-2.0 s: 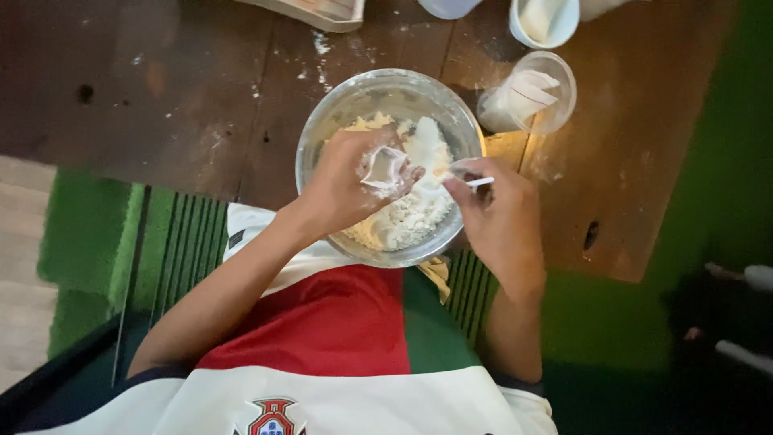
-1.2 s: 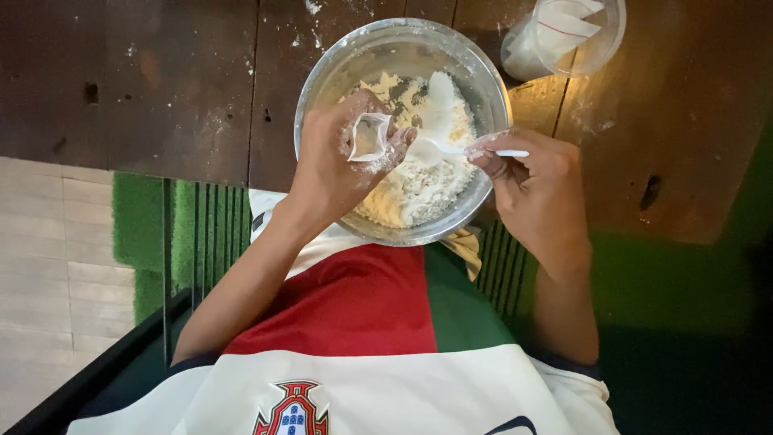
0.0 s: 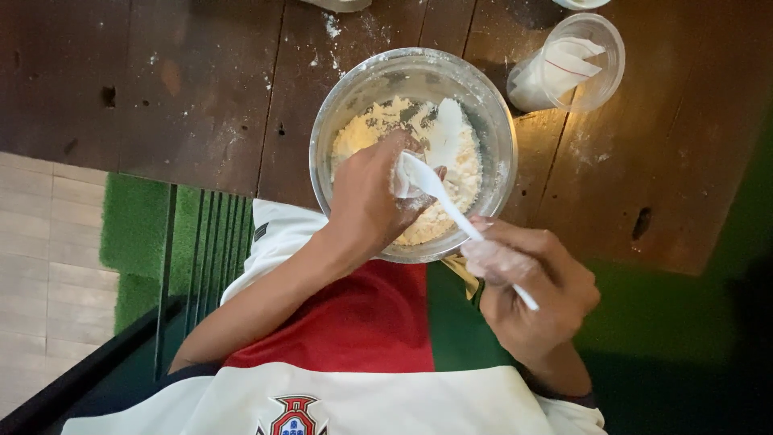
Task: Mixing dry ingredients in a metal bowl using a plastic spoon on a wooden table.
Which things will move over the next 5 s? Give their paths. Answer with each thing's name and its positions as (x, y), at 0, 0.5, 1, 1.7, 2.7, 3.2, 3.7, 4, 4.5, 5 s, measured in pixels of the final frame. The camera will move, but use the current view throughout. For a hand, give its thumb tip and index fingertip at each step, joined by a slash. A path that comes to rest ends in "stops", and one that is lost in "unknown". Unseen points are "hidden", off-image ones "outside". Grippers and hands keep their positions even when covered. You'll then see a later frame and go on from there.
white plastic spoon: (459, 220) (539, 199) (472, 176) (532, 172) (536, 200) (479, 179) (518, 169) (523, 198) (455, 234) (534, 205)
small clear plastic bag: (406, 176) (392, 173) (387, 169) (396, 170) (394, 174) (393, 177) (394, 177) (406, 181) (412, 190) (397, 185)
left hand: (426, 197)/(409, 157) (429, 187)/(412, 158) (425, 163)/(397, 159) (417, 187)/(400, 155) (425, 192)/(410, 160) (433, 170)/(403, 175) (425, 179)/(404, 171) (424, 197)/(415, 166) (431, 199)/(419, 173) (435, 181)/(413, 173)
right hand: (477, 248)/(478, 255) (580, 236)/(571, 226) (485, 170)/(484, 180) (588, 177)/(569, 176) (560, 226)/(550, 221) (501, 181)/(496, 192) (554, 168)/(533, 179) (584, 210)/(569, 218) (491, 254)/(470, 262) (568, 237)/(547, 239)

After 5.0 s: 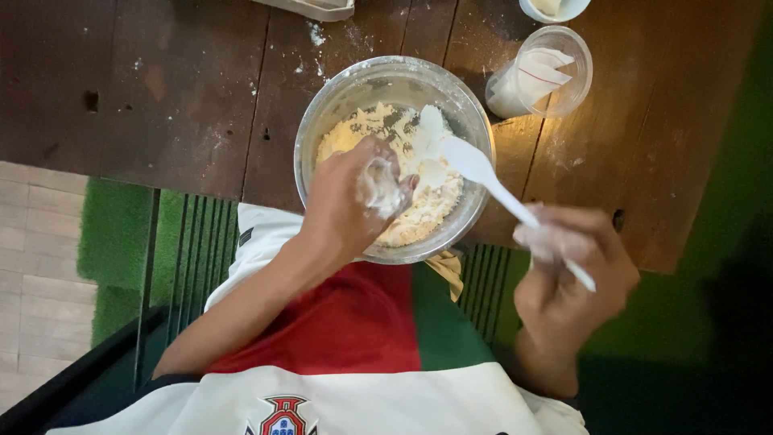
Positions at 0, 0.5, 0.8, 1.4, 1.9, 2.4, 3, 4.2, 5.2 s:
white plastic spoon: (510, 203) (450, 171) (467, 161) (467, 211) (465, 210) (442, 220) (492, 233) (509, 171) (447, 233)
left hand: (417, 182)/(395, 174) (409, 188)/(382, 182) (403, 178)/(384, 168) (407, 194)/(396, 168) (409, 195)/(395, 164) (405, 201)/(394, 169) (417, 192)/(407, 175) (403, 187)/(394, 166) (407, 190)/(398, 163)
right hand: (541, 232)/(523, 235) (466, 178)/(459, 182) (495, 152)/(480, 166) (516, 223)/(504, 227) (508, 217)/(494, 223) (468, 236)/(465, 253) (533, 262)/(502, 264) (573, 175)/(544, 177) (484, 246)/(454, 265)

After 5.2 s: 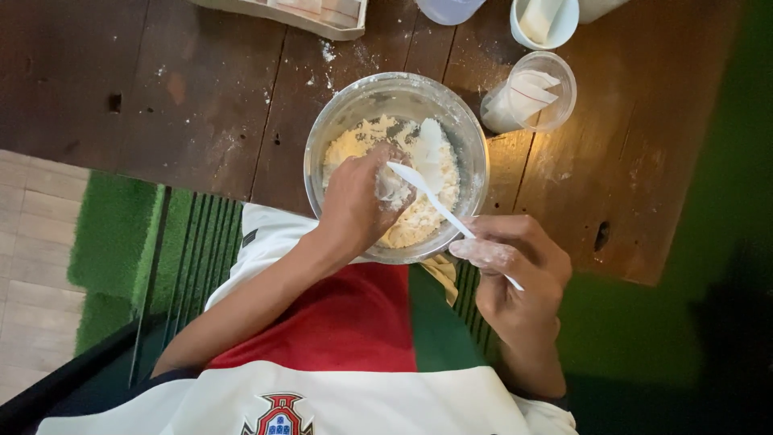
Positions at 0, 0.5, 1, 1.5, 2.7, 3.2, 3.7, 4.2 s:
white plastic spoon: (449, 217) (473, 169) (454, 166) (505, 165) (472, 190) (452, 192) stops
small clear plastic bag: (390, 185) (380, 180) (381, 179) (386, 180) (385, 175) (392, 177) (411, 191) (431, 157)
left hand: (409, 193)/(401, 167) (404, 179)/(393, 167) (405, 186)/(396, 170) (409, 185)/(397, 161) (401, 184)/(395, 163) (407, 190)/(406, 172) (414, 208)/(425, 183) (423, 198)/(429, 139)
right hand: (481, 235)/(453, 254) (498, 174)/(483, 178) (476, 164)/(469, 174) (557, 177)/(542, 180) (491, 194)/(477, 198) (494, 193)/(514, 174) (438, 181)/(432, 190) (472, 147)/(464, 151)

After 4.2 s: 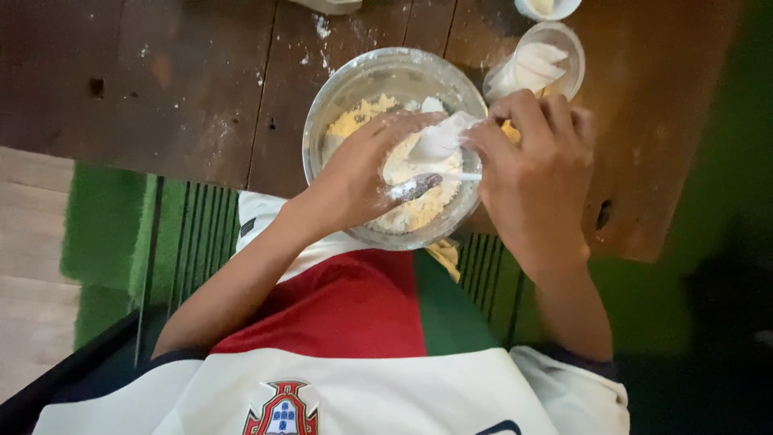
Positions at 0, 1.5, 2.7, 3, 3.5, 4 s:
small clear plastic bag: (440, 138) (397, 150) (391, 152) (389, 151) (434, 144) (428, 168)
left hand: (432, 181)/(438, 119) (414, 156)/(408, 135) (412, 158)/(405, 141) (417, 152)/(406, 141) (414, 160)/(409, 151) (427, 203)/(441, 131)
right hand: (482, 127)/(474, 131) (396, 219)/(409, 205) (415, 211)/(431, 159) (400, 214)/(429, 161) (470, 145)/(473, 140) (477, 158)/(453, 167)

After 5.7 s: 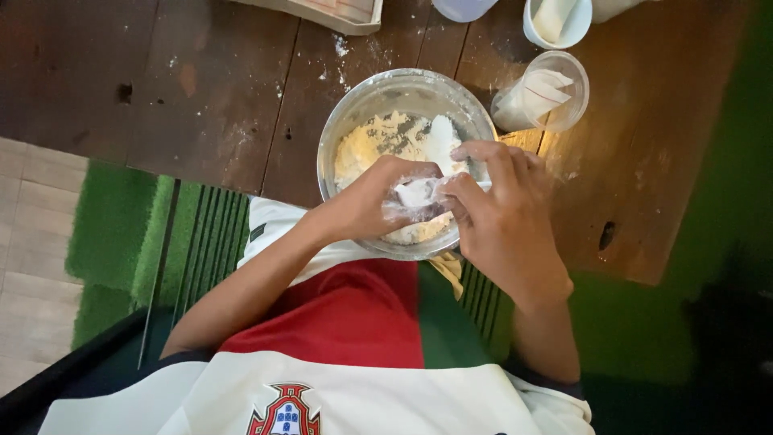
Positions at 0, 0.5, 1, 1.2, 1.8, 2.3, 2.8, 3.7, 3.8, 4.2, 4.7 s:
white plastic spoon: (483, 184) (483, 184) (483, 184) (483, 184) (458, 175) (519, 155) (496, 159) (457, 155) (460, 155) (515, 144) (478, 173)
small clear plastic bag: (418, 192) (416, 188) (402, 177) (394, 169) (392, 163) (394, 164) (403, 175) (381, 150) (384, 150) (394, 162) (400, 176)
left hand: (437, 210)/(441, 194) (445, 204)/(440, 195) (439, 189)/(421, 184) (430, 171)/(420, 168) (427, 161)/(417, 158) (424, 161)/(420, 156) (438, 179)/(432, 171) (416, 147)/(408, 147) (417, 144)/(408, 147) (424, 162)/(413, 161) (431, 184)/(422, 168)
right hand: (454, 190)/(453, 185) (424, 195)/(437, 198) (503, 187)/(530, 156) (469, 201)/(492, 169) (466, 179)/(462, 179) (557, 157)/(544, 158) (528, 171)/(521, 173) (474, 157)/(469, 159) (477, 158)/(472, 161) (567, 148)/(551, 151) (527, 176)/(514, 183)

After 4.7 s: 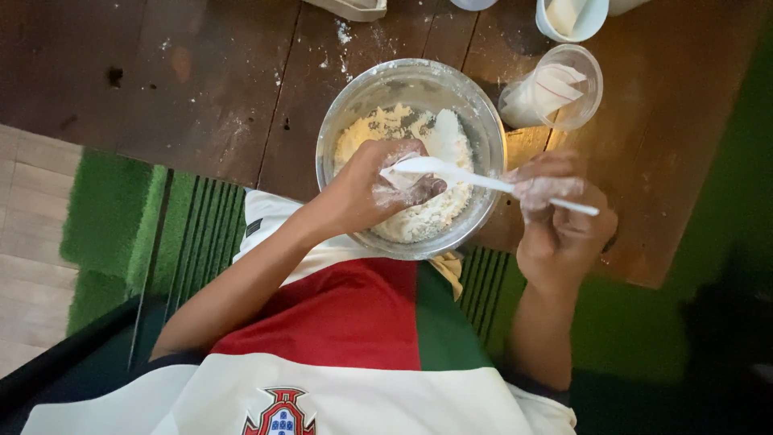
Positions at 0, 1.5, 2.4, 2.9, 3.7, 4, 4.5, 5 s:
white plastic spoon: (487, 182) (506, 159) (487, 151) (478, 156) (502, 170) (487, 186) (494, 160) (479, 161)
small clear plastic bag: (401, 175) (406, 168) (399, 161) (395, 159) (408, 178) (407, 182) (394, 164) (391, 163)
left hand: (433, 185)/(424, 168) (441, 172)/(432, 169) (429, 163)/(424, 160) (429, 162)/(420, 160) (439, 176)/(430, 174) (441, 186)/(433, 181) (433, 163)/(422, 165) (428, 161)/(420, 163)
right hand: (534, 181)/(519, 187) (568, 164)/(555, 168) (502, 158)/(502, 153) (499, 150)/(492, 151) (561, 178)/(545, 179) (532, 198)/(523, 199) (524, 160)/(512, 162) (497, 160)/(489, 161)

